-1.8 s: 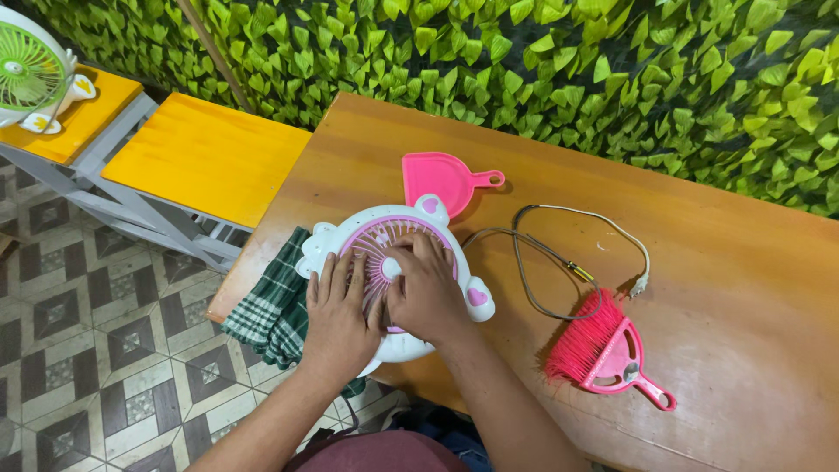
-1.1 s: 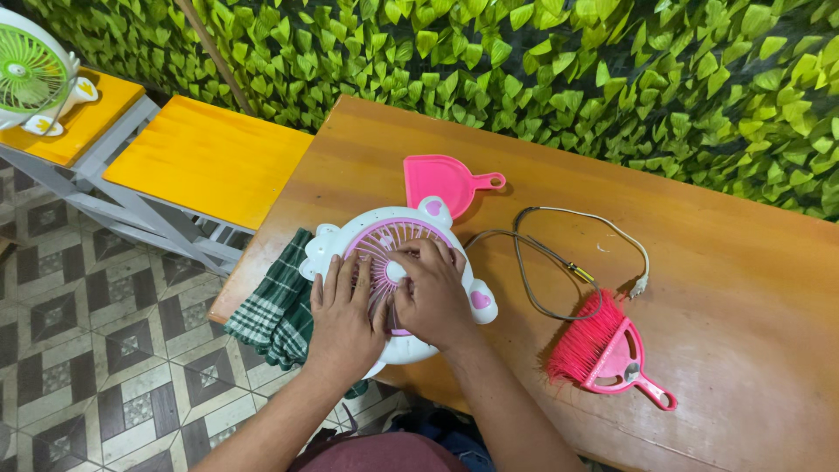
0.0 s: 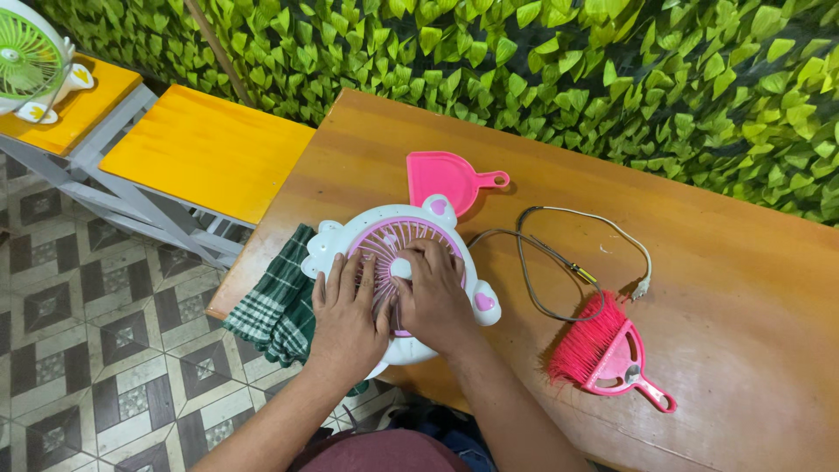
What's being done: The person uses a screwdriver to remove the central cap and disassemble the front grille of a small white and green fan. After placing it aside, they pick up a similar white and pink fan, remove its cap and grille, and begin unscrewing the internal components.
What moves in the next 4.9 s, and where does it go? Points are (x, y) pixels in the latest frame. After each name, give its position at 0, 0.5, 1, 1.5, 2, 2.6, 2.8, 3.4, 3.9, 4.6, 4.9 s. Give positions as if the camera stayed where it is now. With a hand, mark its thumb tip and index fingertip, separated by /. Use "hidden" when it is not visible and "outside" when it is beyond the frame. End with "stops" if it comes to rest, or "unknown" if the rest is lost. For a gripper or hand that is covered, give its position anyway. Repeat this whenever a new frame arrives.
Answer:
round white centre cap: (401, 269) (400, 269) (404, 268) (402, 267) (400, 267) (403, 268) (399, 267) (401, 267) (393, 269) (440, 243) (534, 264)
right hand: (393, 284)/(400, 254) (400, 286)/(399, 257) (398, 280)/(416, 246) (392, 284)/(413, 256) (395, 285)/(402, 257) (396, 283)/(416, 249) (399, 286)/(399, 240) (402, 294)/(404, 245) (409, 293)/(392, 254) (443, 244)/(435, 234) (538, 265)/(541, 260)

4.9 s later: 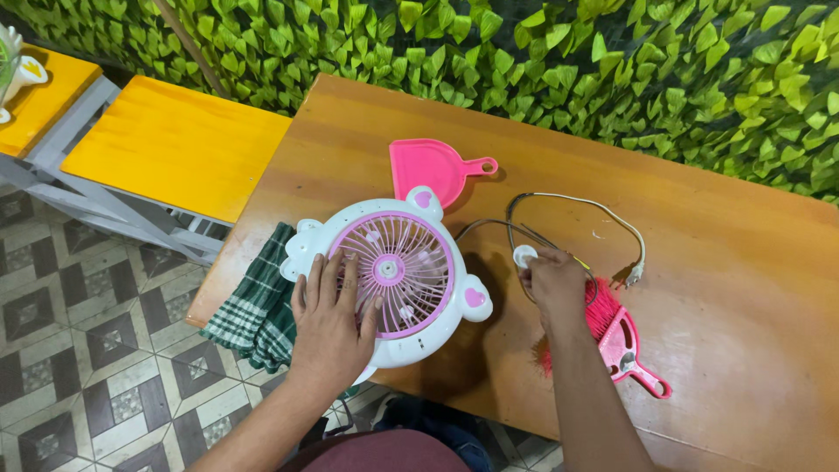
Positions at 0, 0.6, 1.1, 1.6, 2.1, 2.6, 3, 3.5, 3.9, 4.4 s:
round pink fan grille: (388, 274) (388, 277) (390, 293) stops
round white centre cap: (524, 256) (502, 280) (480, 202) (445, 191) stops
yellow and black screwdriver: (577, 261) (577, 261) (577, 261) (577, 261) (577, 261) (562, 265) (562, 264) (569, 249) (606, 252) (652, 237)
small white plastic fastener: (388, 267) (385, 269) (387, 288) stops
left hand: (376, 304)/(349, 259) (366, 297)/(362, 246) (369, 304)/(370, 253) (370, 306)/(375, 254) (371, 306)/(371, 253) (399, 316)/(368, 257) (403, 321)/(361, 259) (401, 320)/(356, 261) stops
right hand: (528, 256)/(531, 250) (507, 280)/(507, 269) (484, 199)/(492, 190) (449, 188)/(454, 184) (566, 228)/(569, 225) (570, 268)/(577, 258) (558, 261)/(570, 263) (569, 257)/(571, 245) (607, 256)/(617, 250) (664, 224)/(648, 233)

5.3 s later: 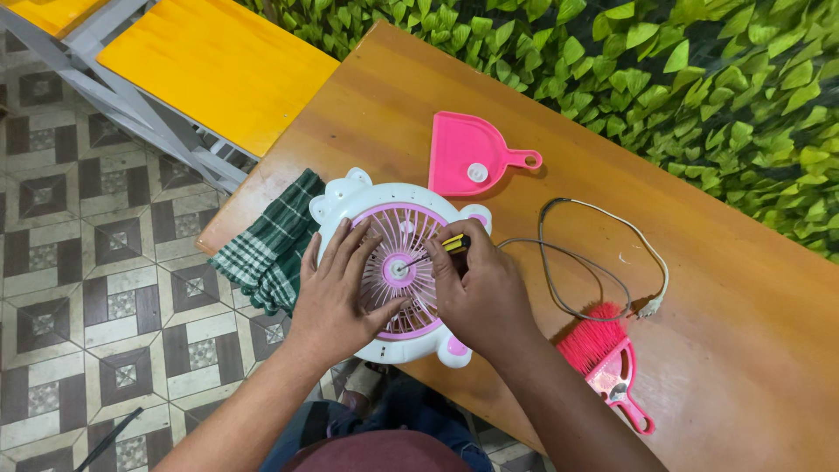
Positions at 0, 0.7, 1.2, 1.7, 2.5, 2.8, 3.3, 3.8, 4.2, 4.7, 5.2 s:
yellow and black screwdriver: (443, 248) (409, 263) hidden hidden hidden hidden hidden hidden hidden hidden hidden
left hand: (406, 305)/(375, 233) (400, 304)/(374, 234) (401, 307)/(374, 237) (393, 309)/(374, 239) (393, 305)/(374, 237) (392, 302)/(393, 247) (384, 280)/(391, 266) (392, 290)/(400, 270) (389, 283)/(401, 259) (390, 277)/(399, 250) (410, 269)/(409, 236)
right hand: (428, 248)/(443, 241) (396, 278)/(404, 260) (398, 274)/(424, 270) (420, 307)/(423, 269) (386, 288)/(386, 226) (408, 289)/(403, 251) (398, 287)/(407, 250) (393, 272)/(406, 240) (402, 260)/(408, 224) (399, 238)/(422, 222) (473, 184)/(480, 190)

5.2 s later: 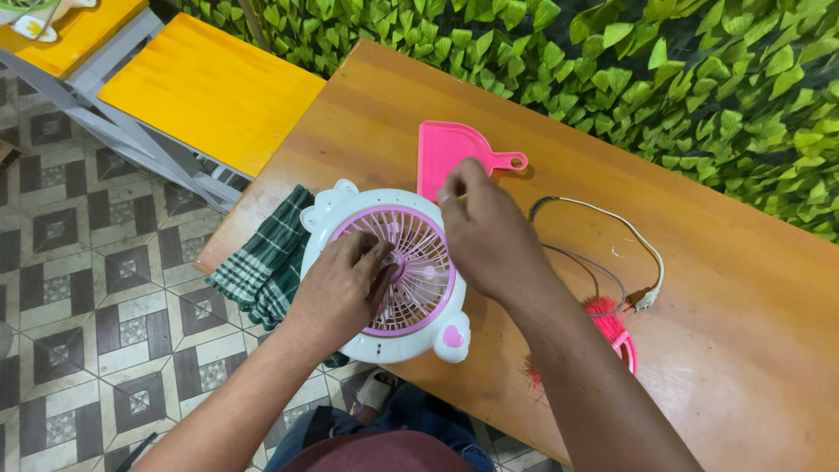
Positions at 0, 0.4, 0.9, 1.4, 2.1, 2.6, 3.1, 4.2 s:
small white plastic fastener: hidden (398, 260) (450, 206) (489, 166) (472, 175) (485, 165) stops
small white plastic ring: hidden hidden hidden (394, 268) (394, 268) (394, 268) (394, 271) (465, 167)
left hand: (391, 275)/(389, 243) (382, 288)/(391, 247) (398, 282)/(404, 240) (377, 303)/(365, 259) (388, 323)/(358, 268) (391, 311)/(371, 256) (386, 309)/(375, 262) (384, 313)/(354, 246)
right hand: (441, 188)/(451, 194) (395, 272)/(405, 250) (404, 255)/(415, 249) (484, 166)/(498, 165) (470, 175)/(484, 167) (414, 277)/(413, 252) (401, 280)/(400, 256) (461, 174)/(476, 165)

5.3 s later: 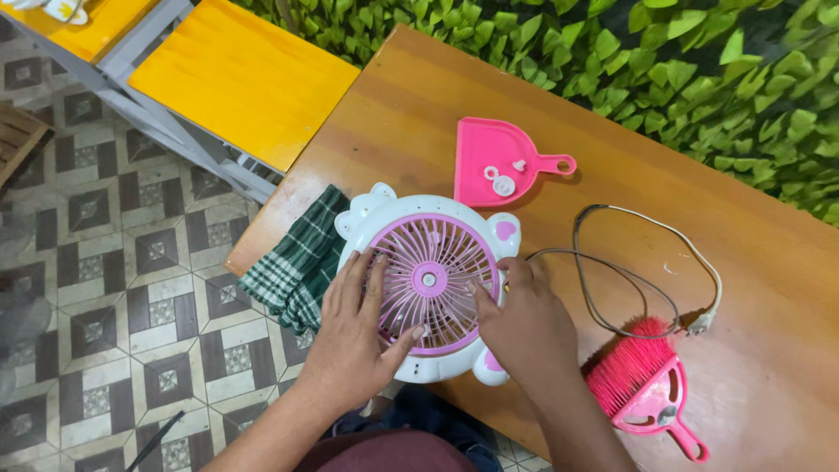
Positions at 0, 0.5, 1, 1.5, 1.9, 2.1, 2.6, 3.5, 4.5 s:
white and pink fan body: (422, 287) (428, 292) (432, 294) (439, 295) (443, 292) (444, 291) (440, 293) stops
round pink fan grille: (430, 283) (433, 285) (436, 285) (553, 236) (579, 279) (565, 277) (580, 289) stops
yellow and black screwdriver: (505, 283) (506, 298) (521, 289) (652, 283) (651, 320) (633, 315) (677, 282) (504, 276) hidden
left hand: (419, 331)/(378, 258) (408, 318)/(363, 258) (428, 331)/(389, 260) (425, 321)/(386, 259) (431, 328)/(402, 265) (432, 326)/(405, 265) (432, 329)/(404, 271) (434, 327)/(406, 268) (420, 309)/(428, 282)
right hand: (477, 286)/(507, 268) (489, 297)/(509, 281) (498, 289)/(524, 272) (629, 271)/(624, 270) (630, 306)/(627, 317) (614, 303)/(605, 318) (671, 274)/(670, 283) (493, 276)/(502, 271) (438, 312)/(429, 270)

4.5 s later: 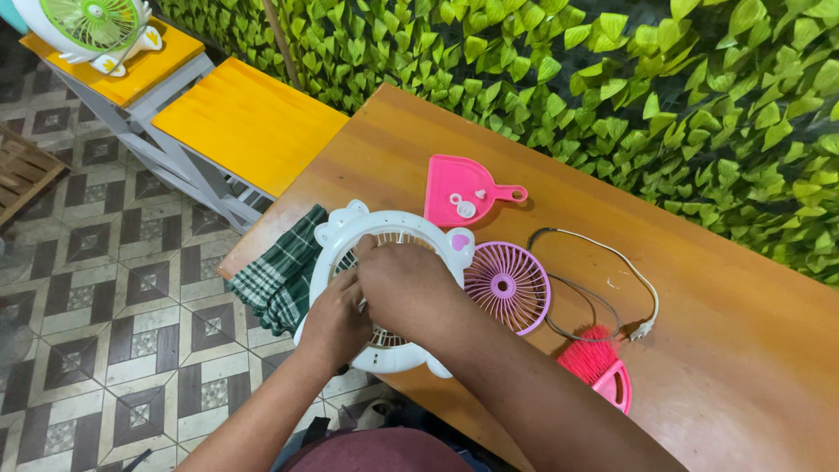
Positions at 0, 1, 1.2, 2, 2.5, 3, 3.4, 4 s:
right hand: (382, 298)/(376, 263) (378, 297)/(381, 291) (381, 296)/(374, 270) (356, 284)/(381, 269) (384, 300)/(389, 271) (381, 299)/(381, 269) (380, 297)/(381, 272) (385, 295)/(384, 265)

